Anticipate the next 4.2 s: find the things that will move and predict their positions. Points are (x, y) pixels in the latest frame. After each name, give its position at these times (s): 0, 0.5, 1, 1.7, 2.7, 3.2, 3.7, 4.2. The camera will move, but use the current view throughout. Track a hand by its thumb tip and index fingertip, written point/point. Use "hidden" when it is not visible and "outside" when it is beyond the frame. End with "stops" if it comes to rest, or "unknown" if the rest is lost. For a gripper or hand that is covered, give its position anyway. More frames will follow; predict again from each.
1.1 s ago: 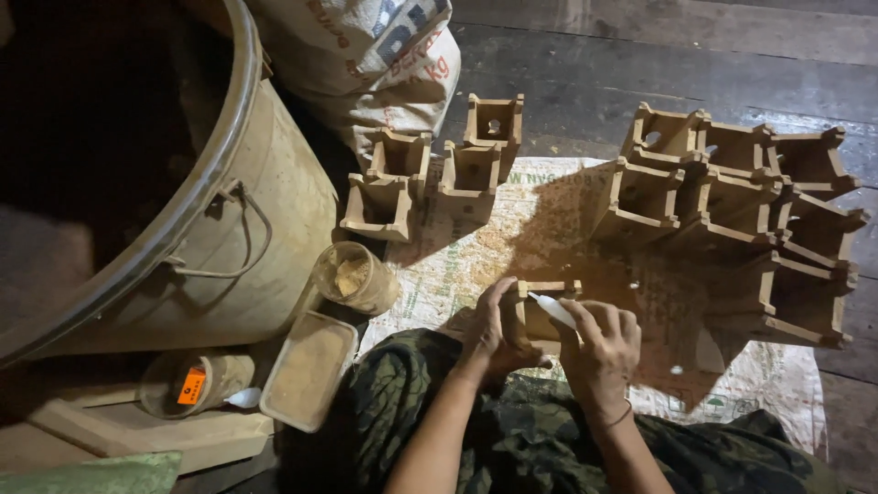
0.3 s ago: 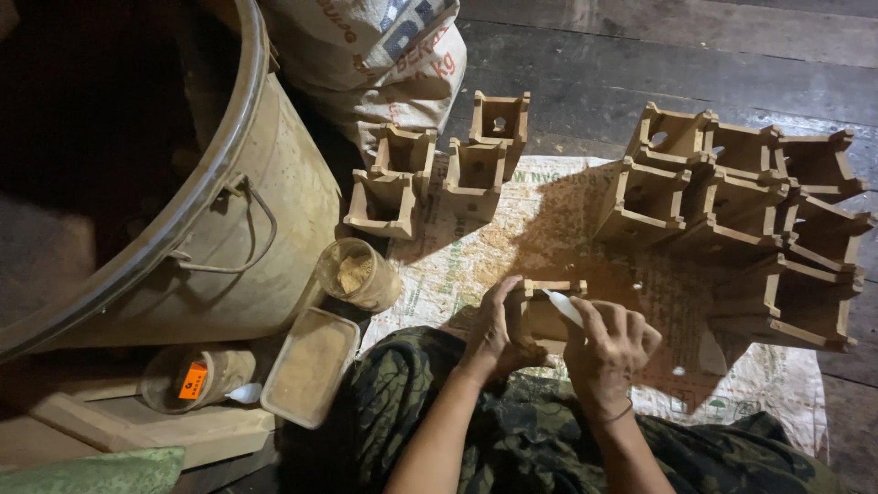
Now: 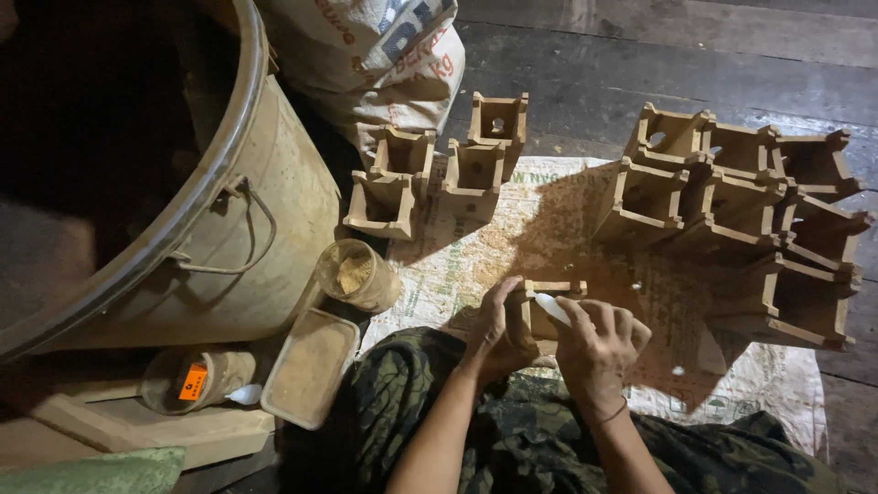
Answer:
small white glue bottle: (558, 310) (562, 308) (557, 304) (574, 334) (555, 350) (557, 345) stops
left hand: (498, 297)/(518, 279) (498, 296)/(516, 277) (529, 325)/(512, 275) (546, 352)/(502, 272) (518, 314)/(506, 273) (541, 335)/(503, 272) (510, 314)/(504, 271) (539, 334)/(501, 272)
right hand: (566, 303)/(560, 300) (568, 304)/(566, 302) (566, 300)/(563, 295) (569, 336)/(579, 322) (560, 347)/(562, 342) (570, 344)/(566, 340) stops

